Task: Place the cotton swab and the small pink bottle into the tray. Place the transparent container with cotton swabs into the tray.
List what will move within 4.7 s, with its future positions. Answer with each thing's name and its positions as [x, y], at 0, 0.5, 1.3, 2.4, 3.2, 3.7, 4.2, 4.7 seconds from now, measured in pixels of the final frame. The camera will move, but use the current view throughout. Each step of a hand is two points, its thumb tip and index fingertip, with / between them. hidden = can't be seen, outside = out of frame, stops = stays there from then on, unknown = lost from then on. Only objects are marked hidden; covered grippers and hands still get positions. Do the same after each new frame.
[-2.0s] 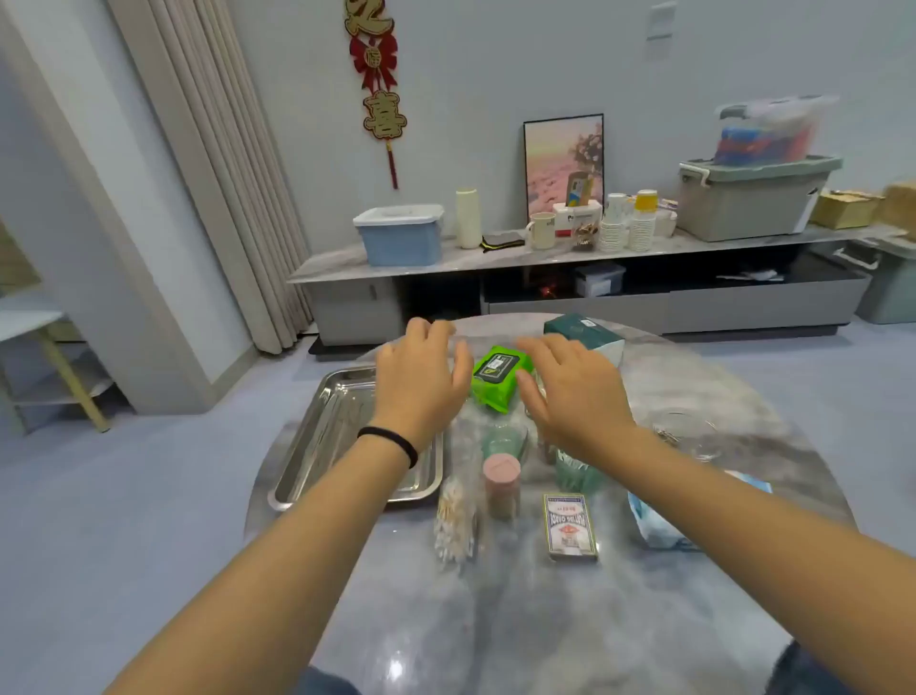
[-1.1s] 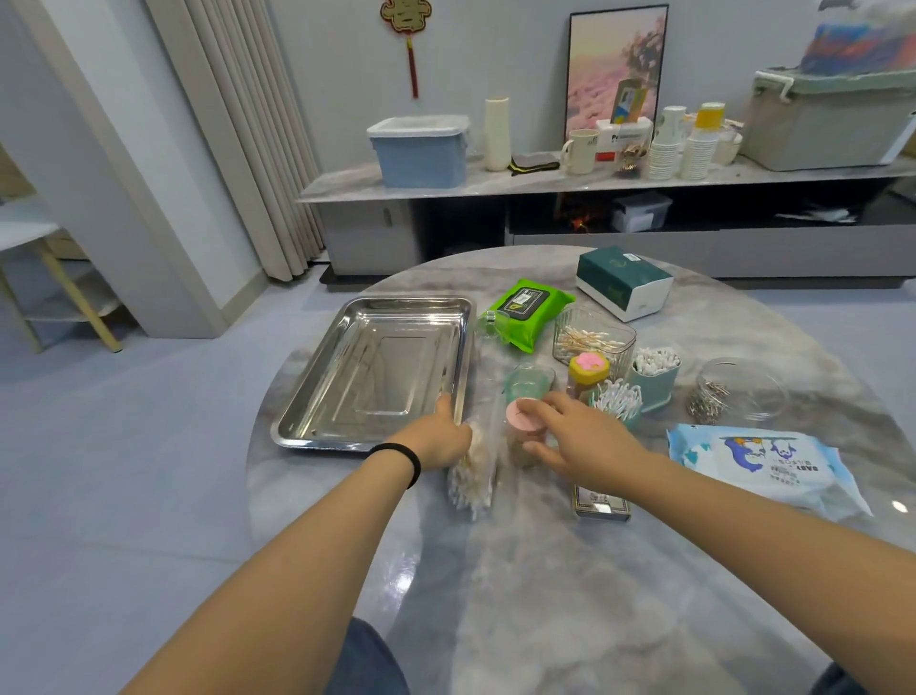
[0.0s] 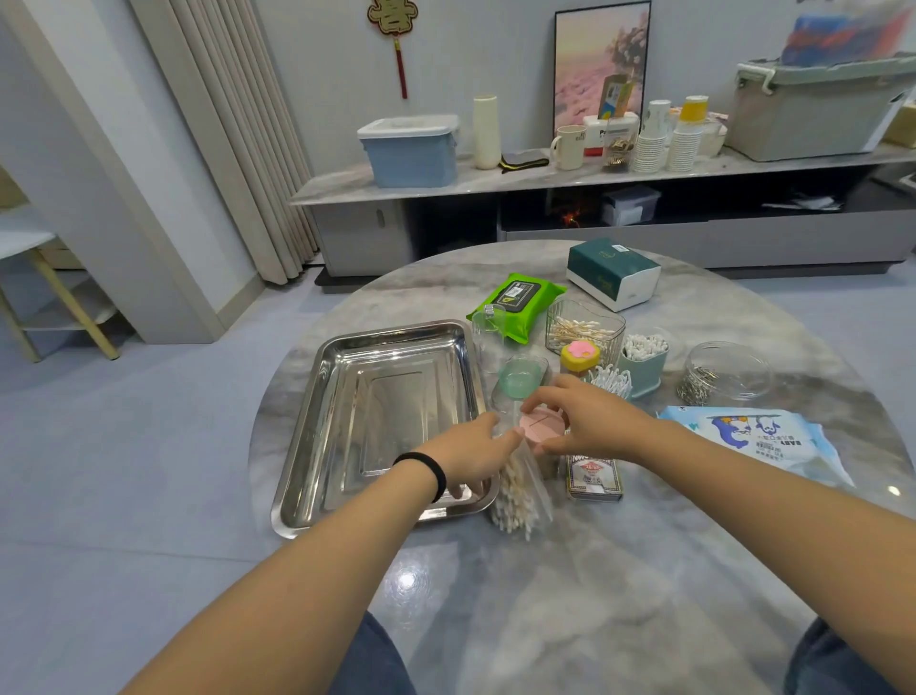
plastic bag of cotton swabs: [518, 494] [515, 483] [372, 366] [348, 386] [340, 373] stops
small pink-capped bottle: [542, 437] [547, 438] [442, 340] [365, 341] stops
tall clear cover with knob: [488, 330] [488, 330] [488, 330] [488, 330] [482, 327] [496, 328] [541, 275] [695, 288]
left hand: [520, 428]/[498, 417] [503, 431]/[499, 442] [352, 324]/[346, 337] [342, 347]/[325, 325] [478, 338]/[466, 314] [513, 352]/[488, 308] [554, 309]/[527, 266] [588, 350]/[580, 335]
right hand: [532, 450]/[519, 406] [539, 447]/[528, 403] [426, 339]/[431, 313] [374, 361]/[375, 309] [482, 337]/[485, 292] [494, 336]/[484, 297] [529, 290]/[540, 251] [665, 286]/[687, 263]

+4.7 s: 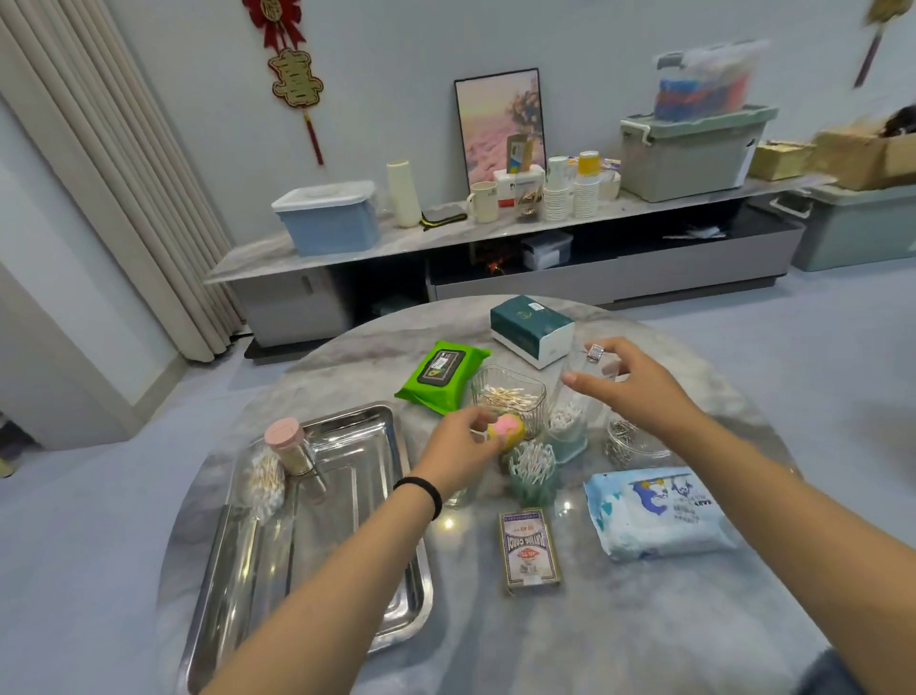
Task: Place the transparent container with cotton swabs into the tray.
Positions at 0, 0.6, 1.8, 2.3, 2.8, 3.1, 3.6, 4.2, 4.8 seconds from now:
tall clear cover with knob: [591, 373] [618, 385] [511, 395] [467, 428] [464, 434] [462, 437] [439, 457] [368, 439] [329, 425]
pale blue cotton swab holder: [567, 430] [567, 423] [424, 478] [435, 474] [440, 471] [431, 468] [424, 469] [369, 454] [335, 437]
left hand: [507, 435]/[499, 417] [579, 428]/[545, 396] [447, 504]/[413, 424] [451, 487]/[421, 420] [454, 480]/[388, 407] [468, 493]/[407, 405] [459, 479]/[428, 431] [379, 474]/[348, 427] [340, 457]/[320, 435]
right hand: [564, 373]/[584, 342] [590, 386]/[616, 353] [500, 379]/[507, 372] [480, 392]/[482, 389] [462, 413]/[468, 387] [477, 400]/[479, 408] [433, 441]/[435, 441] [364, 437]/[383, 424] [343, 419]/[329, 404]

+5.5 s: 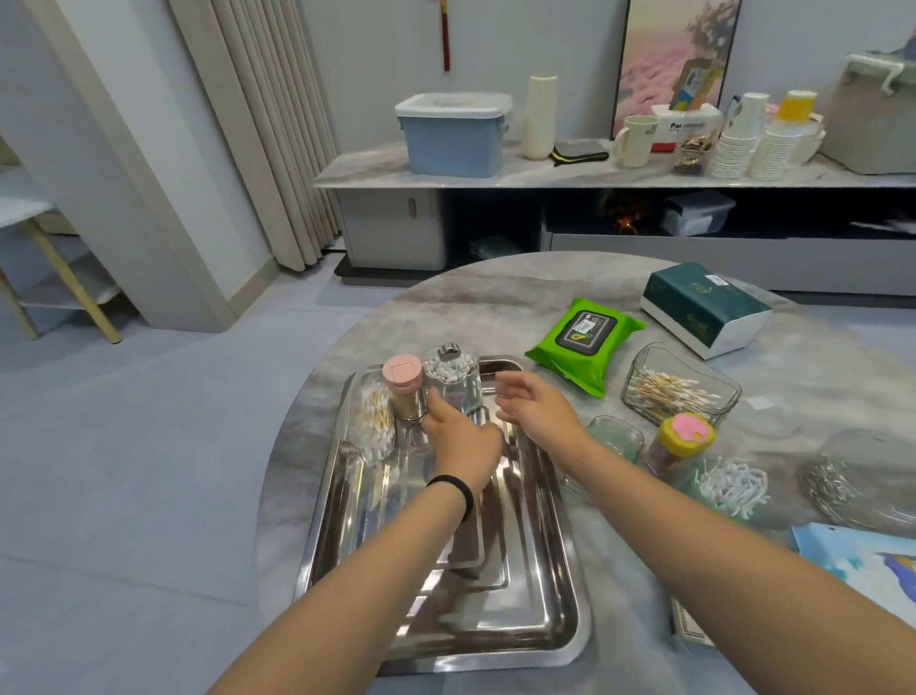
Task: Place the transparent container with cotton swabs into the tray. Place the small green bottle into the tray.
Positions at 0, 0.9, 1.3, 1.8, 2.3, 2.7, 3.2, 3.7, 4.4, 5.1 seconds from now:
translucent green lid: hidden [616, 441] [676, 408] [793, 458] [801, 445] [770, 446] [725, 446] [718, 455] [710, 462] [678, 459]
small green bottle of floss picks: [727, 492] [727, 492] [727, 492] [727, 492] [733, 492] [692, 479] [687, 492] [682, 495] [690, 501] [659, 490]
left hand: [488, 422]/[433, 385] [630, 452]/[599, 415] [716, 442]/[664, 355] [746, 502]/[710, 427] [777, 531]/[723, 470] [727, 512]/[698, 447] [730, 513]/[697, 410] [733, 519]/[689, 403] [755, 536]/[737, 419] [731, 532]/[697, 403]
right hand: [506, 407]/[498, 381] [649, 455]/[632, 421] [705, 417]/[680, 406] [792, 412]/[777, 401] [790, 424]/[784, 401] [763, 422]/[738, 385] [724, 432]/[695, 380] [707, 465]/[691, 387] [692, 472]/[677, 426] [700, 442]/[654, 403]

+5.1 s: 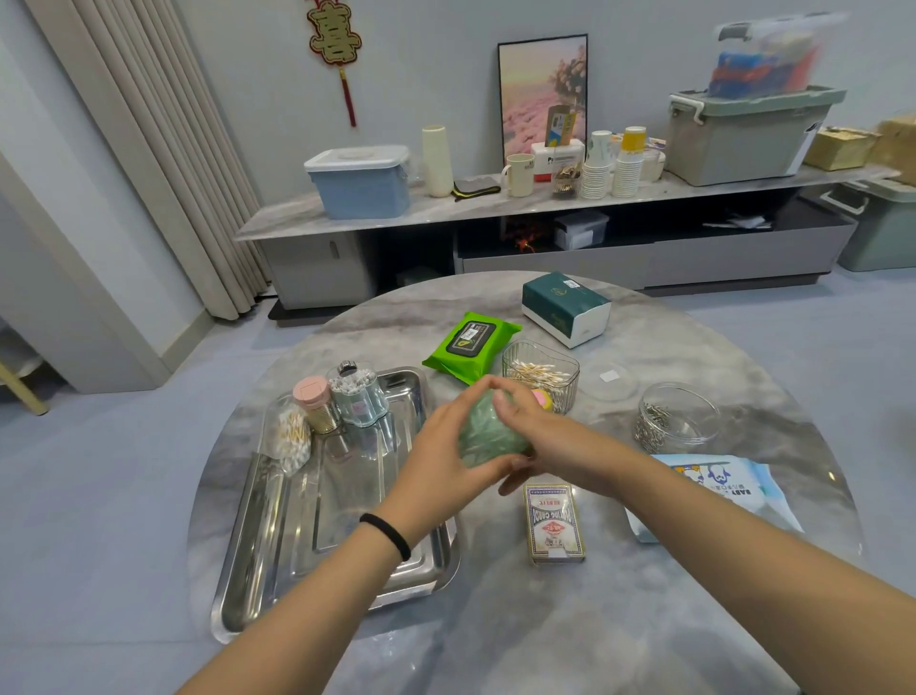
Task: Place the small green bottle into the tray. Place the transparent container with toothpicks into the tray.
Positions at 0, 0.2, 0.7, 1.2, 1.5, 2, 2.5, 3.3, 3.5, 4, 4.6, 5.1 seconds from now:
translucent green lid: [494, 416] [482, 410] [474, 402] [418, 421] [366, 429] [318, 417] stops
small green bottle of floss picks: [487, 441] [491, 438] [479, 434] [430, 450] [376, 446] [329, 437] [328, 446] stops
flat clear box lid: [476, 439] [476, 439] [476, 439] [476, 439] [476, 439] [476, 439] [476, 439] [486, 418] [490, 412] [530, 360] [530, 349] [530, 353]
left hand: [523, 457]/[494, 372] [499, 403]/[492, 386] [473, 397]/[480, 376] [438, 451]/[420, 408] [389, 456]/[366, 420] [337, 445]/[306, 413] [420, 439]/[416, 413] [479, 433]/[473, 424] [483, 423]/[470, 426] [527, 365]/[522, 369] [497, 338]/[507, 343] [509, 343]/[515, 348]
right hand: [484, 395]/[474, 378] [494, 404]/[477, 374] [480, 394]/[464, 401] [434, 402]/[411, 423] [377, 423]/[371, 424] [331, 422]/[323, 424] [453, 435]/[444, 437] [534, 412]/[537, 415] [535, 408]/[531, 412] [523, 348]/[528, 332] [521, 357]/[527, 329] [514, 366]/[525, 333]

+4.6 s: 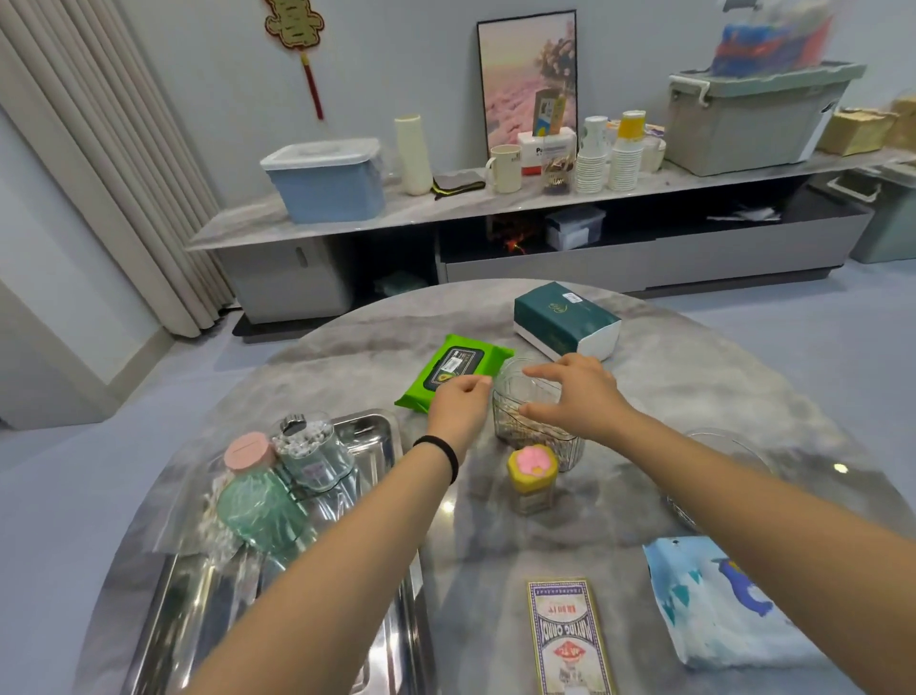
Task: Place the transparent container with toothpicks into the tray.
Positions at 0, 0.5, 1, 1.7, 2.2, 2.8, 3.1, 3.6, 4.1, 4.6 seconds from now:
flat clear box lid: [527, 390] [527, 393] [527, 390] [532, 403] [532, 403] [524, 387] [477, 390] [356, 506] [351, 433] [350, 434]
clear ribbed box of wooden sticks: [535, 423] [535, 423] [535, 423] [535, 423] [534, 428] [526, 408] [479, 419] [362, 535] [356, 462] [356, 469]
left hand: [485, 378]/[498, 383] [500, 381]/[509, 387] [503, 377]/[504, 386] [505, 405]/[491, 410] [503, 402]/[496, 406] [491, 382]/[503, 397] [454, 367]/[457, 369] [326, 467]/[347, 481] [288, 461]/[349, 466] [293, 423]/[300, 395]
right hand: [517, 403]/[522, 364] [508, 413]/[520, 368] [511, 411]/[517, 365] [523, 440]/[504, 390] [516, 430]/[501, 385] [515, 418]/[497, 363] [463, 429]/[444, 359] [350, 548]/[342, 460] [318, 449]/[367, 411] [326, 430]/[369, 408]

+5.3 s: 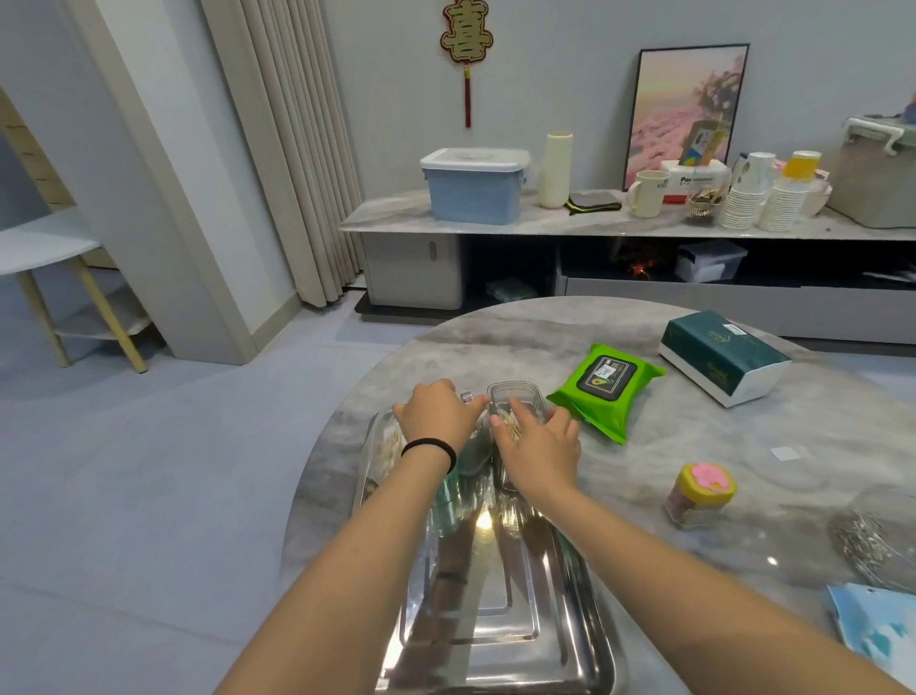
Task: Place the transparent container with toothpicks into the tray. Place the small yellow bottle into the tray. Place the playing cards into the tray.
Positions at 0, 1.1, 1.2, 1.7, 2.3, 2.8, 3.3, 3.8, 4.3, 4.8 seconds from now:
small yellow bottle with pink top: [701, 493] [698, 494] [697, 494] [693, 483] [507, 484] [477, 464] [477, 470] [484, 482] stops
box of playing cards: [745, 656] [745, 656] [745, 656] [745, 656] [745, 656] [745, 656] [745, 656] [745, 656] [738, 669] [589, 569]
left hand: [482, 387]/[452, 393] [629, 466]/[595, 456] [665, 483]/[635, 457] [712, 503]/[694, 456] [527, 493]/[514, 477] [475, 471]/[487, 488] [505, 479]/[506, 509] [676, 631]/[685, 634] [731, 656]/[750, 664] [562, 590]/[573, 540]
right hand: [497, 416]/[514, 394] [667, 498]/[657, 450] [717, 518]/[695, 467] [744, 525]/[710, 471] [528, 508]/[507, 480] [524, 452]/[496, 472] [546, 470]/[524, 488] [749, 569]/[776, 603] [760, 605]/[769, 647] [648, 525]/[634, 575]

